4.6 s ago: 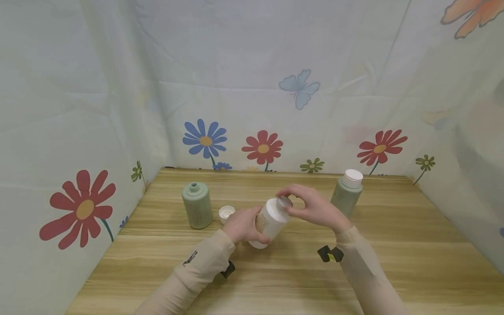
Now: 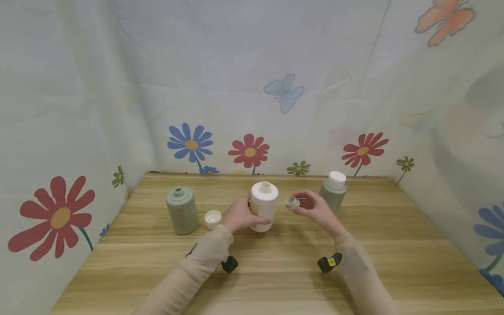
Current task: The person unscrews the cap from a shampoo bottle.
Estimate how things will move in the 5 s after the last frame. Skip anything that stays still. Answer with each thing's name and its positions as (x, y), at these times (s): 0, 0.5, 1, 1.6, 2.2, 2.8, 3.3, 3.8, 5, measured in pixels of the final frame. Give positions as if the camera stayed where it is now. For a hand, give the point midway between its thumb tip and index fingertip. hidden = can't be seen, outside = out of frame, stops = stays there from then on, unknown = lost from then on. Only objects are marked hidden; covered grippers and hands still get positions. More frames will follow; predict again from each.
small translucent gray cap: (292, 203) (282, 216) (279, 221) (280, 222) (280, 222) (280, 222) (280, 222) (280, 222) hidden
green shampoo bottle: (331, 197) (331, 197) (331, 197) (331, 197) (331, 197) (331, 197) (330, 200) (331, 202) (301, 228)
white cap of green bottle: (337, 179) (337, 179) (337, 179) (337, 179) (337, 179) (337, 179) (337, 180) (338, 183) (316, 208)
left hand: (260, 207) (257, 208) (254, 208) (250, 206) (277, 187) (314, 193) (322, 199) (325, 199) (297, 227)
right hand: (286, 200) (277, 213) (274, 219) (275, 219) (303, 192) (326, 176) (326, 178) (326, 180) (303, 207)

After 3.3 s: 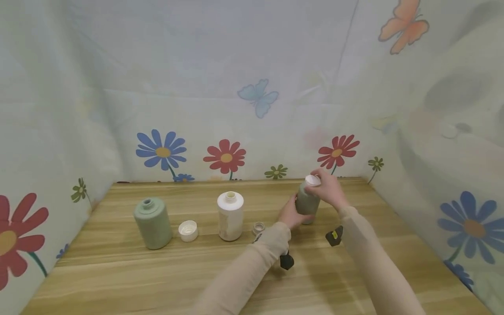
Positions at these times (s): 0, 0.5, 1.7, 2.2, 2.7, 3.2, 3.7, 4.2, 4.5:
green shampoo bottle: (306, 203) (308, 206) (278, 234) (266, 244) stops
white cap of green bottle: (313, 183) (314, 186) (292, 213) (281, 223) stops
left hand: (300, 202) (303, 202) (275, 232) (263, 241) stops
right hand: (303, 181) (303, 183) (280, 212) (270, 223) (266, 223) (269, 215) (271, 220) (267, 211) (268, 215)

